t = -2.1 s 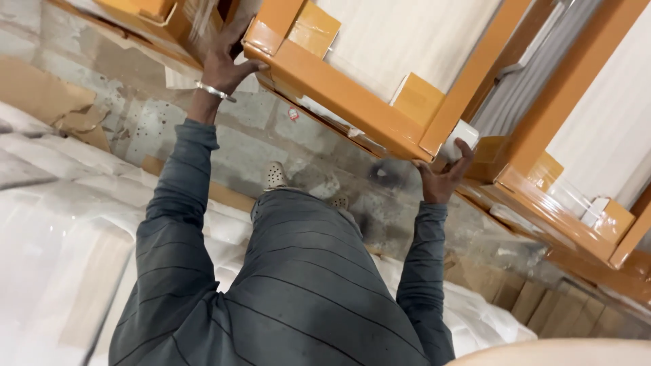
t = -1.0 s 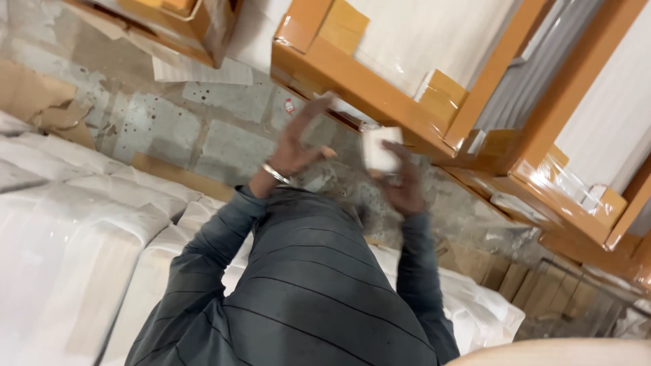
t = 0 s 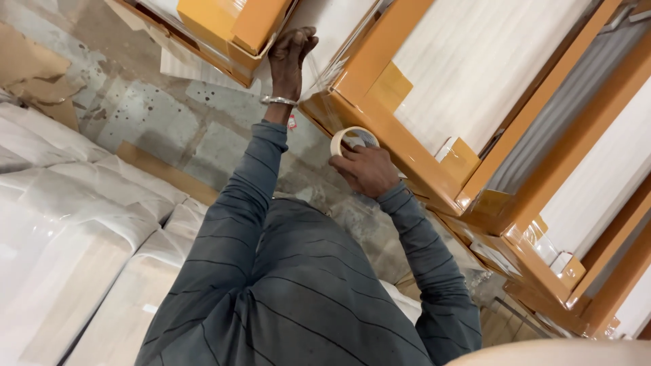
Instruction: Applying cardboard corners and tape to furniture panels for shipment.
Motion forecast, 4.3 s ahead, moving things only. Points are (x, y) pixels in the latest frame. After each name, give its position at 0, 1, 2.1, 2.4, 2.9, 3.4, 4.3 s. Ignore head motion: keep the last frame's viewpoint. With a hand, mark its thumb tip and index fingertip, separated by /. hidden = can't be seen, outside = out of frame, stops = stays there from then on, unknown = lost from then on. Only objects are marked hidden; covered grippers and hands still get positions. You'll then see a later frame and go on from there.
roll of clear tape: (353, 145) (344, 155) (388, 197) (382, 210) (403, 210) (439, 183) (429, 106)
wrapped panel pack with cardboard frame: (478, 81) (478, 75) (353, 98) (346, 99) (351, 96) (362, 93) (529, 12)
left hand: (299, 33)/(307, 30) (383, 68)/(368, 32) (206, 21)/(200, 7) (225, 27)/(217, 22) (183, 48)/(212, 26) (195, 45)/(235, 26) (414, 120)/(388, 78)
right hand: (337, 170)/(333, 163) (327, 179)/(326, 172) (374, 220)/(370, 211) (370, 232)/(364, 224) (379, 224)/(379, 217) (418, 199)/(409, 194) (414, 137)/(412, 130)

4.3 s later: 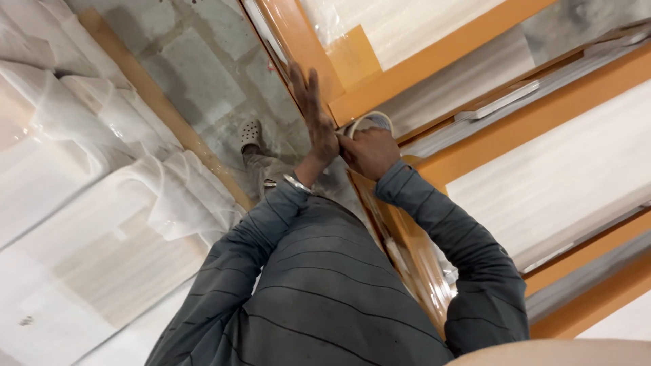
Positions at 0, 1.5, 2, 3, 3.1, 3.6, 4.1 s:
roll of clear tape: (368, 128) (469, 92) (469, 98) (475, 105) (482, 103) (479, 81) (483, 84)
wrapped panel pack with cardboard frame: (407, 30) (431, 49) (427, 33) stops
left hand: (326, 122)/(313, 72) (426, 100)/(447, 68) (439, 88)/(443, 82) (449, 89)/(452, 86) (452, 90)/(454, 87) (446, 92)/(459, 66) (454, 85)/(458, 74)
right hand: (345, 151)/(346, 144) (445, 89)/(461, 64) (447, 92)/(448, 91) (452, 105)/(454, 97) (452, 107)/(452, 97) (460, 97)/(490, 53) (460, 84)/(472, 67)

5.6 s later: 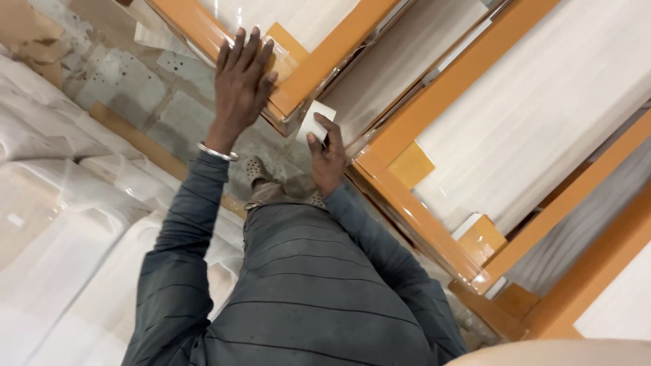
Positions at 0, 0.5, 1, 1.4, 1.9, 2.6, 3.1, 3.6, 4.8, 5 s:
roll of clear tape: (316, 123) (354, 89) (360, 92) (344, 116) (356, 88) (354, 85) (351, 80) (339, 71) outside outside
wrapped panel pack with cardboard frame: (290, 30) (251, 50) (229, 49) (225, 42) (244, 55) (261, 38) (305, 29) (265, 23) outside outside
left hand: (275, 72)/(272, 44) (256, 113)/(263, 90) (252, 129)/(260, 103) (257, 134)/(265, 108) (171, 18)/outside (205, 80)/(160, 47) outside outside (13, 149)/(15, 114) (11, 141)/(1, 110)
right hand: (306, 133)/(312, 117) (349, 92)/(357, 83) (348, 91)/(364, 83) (333, 111)/(348, 107) (332, 93)/(331, 84) (331, 84)/(345, 82) (326, 83)/(331, 75) (315, 83)/(312, 65) outside outside

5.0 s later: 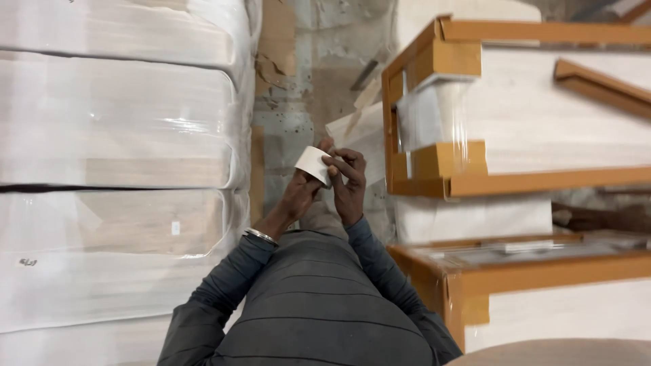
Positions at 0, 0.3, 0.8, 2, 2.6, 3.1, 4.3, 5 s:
roll of clear tape: (315, 165) (296, 126) (241, 29) outside outside outside outside (224, 0)
short cardboard edge protector: (608, 94) (608, 94) (608, 94) outside outside outside outside (306, 4)
short cardboard edge protector: (610, 79) (610, 79) (610, 79) outside outside outside outside hidden
left hand: (326, 178)/(325, 151) (310, 141)/(307, 114) outside outside outside outside outside (294, 4)/(302, 16)
right hand: (326, 171)/(323, 160) (318, 119)/(322, 96) (274, 50)/(288, 8) outside outside outside (294, 3)/outside (308, 38)/(328, 8)

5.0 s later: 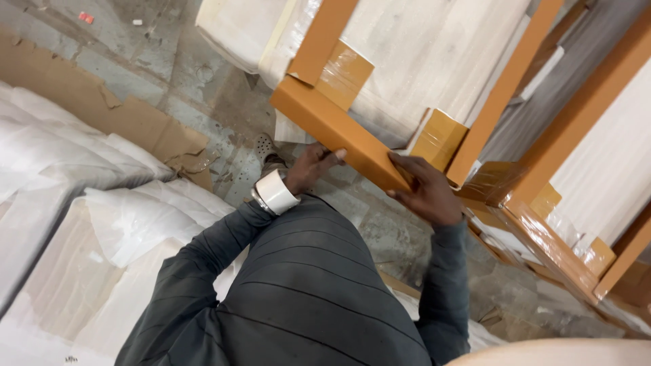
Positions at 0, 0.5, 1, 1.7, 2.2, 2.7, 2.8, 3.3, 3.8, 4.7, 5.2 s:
roll of clear tape: (276, 192) (290, 185) (295, 185) (276, 187) (233, 145) (234, 135) (230, 130) (225, 93) (214, 93) (235, 104) (342, 102)
short cardboard edge protector: (346, 137) (372, 132) (384, 132) (382, 141) (378, 125) (388, 131) (390, 126) (394, 128) (378, 122) (370, 129) (335, 129)
left hand: (343, 156)/(349, 152) (352, 141)/(357, 144) (353, 137)/(355, 146) (322, 133)/(299, 123) (292, 95)/(282, 70) (297, 95)/(292, 48) (296, 92)/(292, 56) (295, 94)/(271, 63) (291, 91)/(262, 60) (303, 72)/(276, 9) (382, 74)/(391, 64)
right hand: (389, 196)/(393, 155) (398, 175)/(401, 147) (400, 168)/(404, 147) (437, 188)/(490, 170) (423, 180)/(464, 168) (449, 179)/(449, 175) (451, 176)/(451, 173) (450, 173)/(443, 197) (430, 178)/(443, 181) (426, 162)/(443, 174) (336, 141)/(362, 113)

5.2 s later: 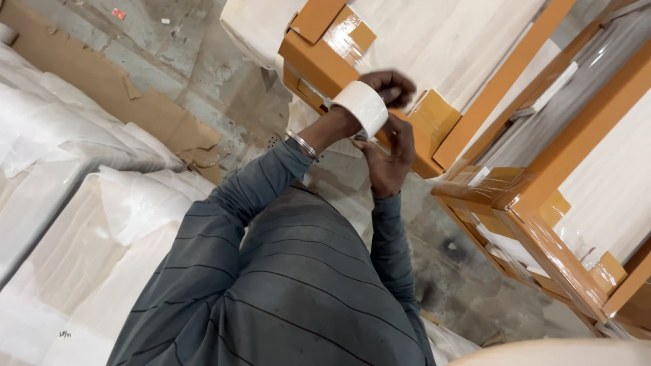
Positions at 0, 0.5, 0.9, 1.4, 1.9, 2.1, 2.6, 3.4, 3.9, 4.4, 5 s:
roll of clear tape: (360, 108) (378, 98) (359, 102) (336, 113) (338, 104) (314, 91) (313, 85) (318, 74) (318, 65) (323, 69) (361, 94)
short cardboard edge protector: (351, 91) (351, 91) (351, 91) (351, 91) (351, 91) (351, 91) (351, 91) (303, 82) (288, 40) (312, 36) (421, 21)
left hand: (402, 86)/(411, 79) (357, 85)/(359, 77) (341, 92)/(335, 95) (324, 92)/(318, 97) (268, 59)/(267, 71) (286, 86)/(283, 95) (269, 83)/(297, 64) (314, 115)/(307, 52) (317, 103)/(311, 32) (319, 97)/(317, 43) (327, 94)/(323, 28)
right hand: (349, 143)/(378, 118) (370, 125)/(402, 101) (353, 129)/(378, 99) (326, 133)/(349, 91) (340, 119)/(340, 82) (319, 104)/(313, 69) (321, 95)/(312, 63) (326, 80)/(321, 46) (322, 75)/(318, 37) (324, 83)/(329, 38) (359, 113)/(375, 68)

